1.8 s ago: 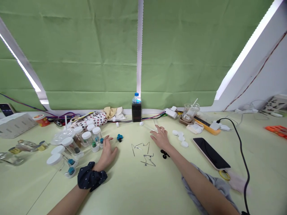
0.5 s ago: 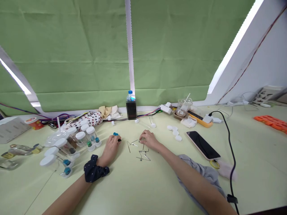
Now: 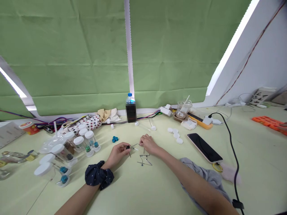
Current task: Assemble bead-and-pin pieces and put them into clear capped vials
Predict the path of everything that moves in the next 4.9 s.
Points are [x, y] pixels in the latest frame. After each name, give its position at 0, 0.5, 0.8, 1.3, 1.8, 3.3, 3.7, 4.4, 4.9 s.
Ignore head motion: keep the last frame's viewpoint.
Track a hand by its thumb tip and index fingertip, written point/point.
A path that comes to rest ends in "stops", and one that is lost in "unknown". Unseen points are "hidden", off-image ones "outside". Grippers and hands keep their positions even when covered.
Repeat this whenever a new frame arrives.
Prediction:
thin metal pin: [144, 150] [134, 145] [132, 146] [132, 147] [132, 147] [125, 139] stops
right hand: [140, 144]/[141, 145] [139, 140]/[138, 144] [136, 143]/[136, 146] [135, 144]/[135, 148] [136, 144]/[133, 147] [146, 153]/[144, 155] [148, 152]/[143, 150] [145, 153]/[142, 156] [145, 154]/[142, 157]

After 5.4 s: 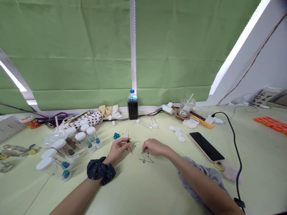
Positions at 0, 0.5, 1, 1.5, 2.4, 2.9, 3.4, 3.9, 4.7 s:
black bead: [128, 141] [128, 141] [129, 141] [129, 141] [129, 141] [131, 142] [133, 147] stops
thin metal pin: [129, 135] [128, 135] [129, 135] [129, 135] [128, 135] [129, 135] [132, 140] stops
thin metal pin: [145, 152] [145, 152] [145, 152] [145, 152] [142, 153] [136, 142] [135, 144] stops
left hand: [131, 143]/[131, 140] [131, 144]/[131, 140] [131, 144]/[131, 140] [131, 144]/[131, 140] [130, 144]/[131, 139] [130, 144]/[132, 139] [132, 147]/[135, 143] [132, 149]/[134, 145] [132, 149]/[132, 146]
right hand: [148, 150]/[144, 154] [148, 150]/[144, 154] [149, 151]/[144, 154] [146, 151]/[142, 154] [147, 152]/[142, 155] [142, 142]/[137, 143] [139, 144]/[134, 145] stops

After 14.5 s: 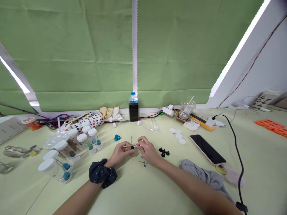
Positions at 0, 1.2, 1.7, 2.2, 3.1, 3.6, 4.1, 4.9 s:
black bead: [132, 148] [133, 148] [132, 147] [132, 147] [133, 148] [132, 146] [129, 142] [127, 142]
thin metal pin: [132, 142] [133, 142] [132, 141] [132, 141] [133, 141] [133, 140] [127, 137] [124, 142]
thin metal pin: [135, 145] [135, 145] [136, 145] [136, 145] [136, 145] [136, 145] [141, 145] [144, 149]
left hand: [134, 151]/[131, 148] [135, 152]/[132, 148] [134, 150]/[131, 147] [134, 150]/[132, 147] [135, 151]/[133, 148] [134, 149]/[132, 146] [130, 144]/[129, 141] [129, 143]/[129, 140]
right hand: [139, 145]/[138, 148] [136, 146]/[137, 149] [138, 145]/[139, 147] [138, 146]/[137, 145] [138, 145]/[139, 146] [139, 145]/[138, 146] [145, 144]/[142, 146] [159, 148]/[160, 146]

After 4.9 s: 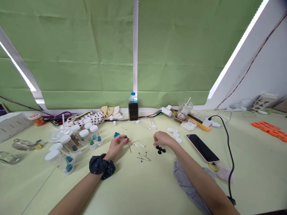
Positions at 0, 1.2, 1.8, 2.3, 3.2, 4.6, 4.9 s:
black bead: [126, 138] [129, 140] [130, 143] [130, 141] [131, 142] stops
small black cap piece: [157, 147] [135, 143] stops
left hand: [127, 139]/[128, 137] [129, 143]/[130, 139] [130, 145]/[131, 141] stops
right hand: [155, 145]/[157, 144] [136, 147]/[135, 146] [136, 147]/[135, 147] [136, 144]/[135, 141] [136, 142]/[135, 141] [135, 142]/[136, 146] [136, 140]/[136, 144]

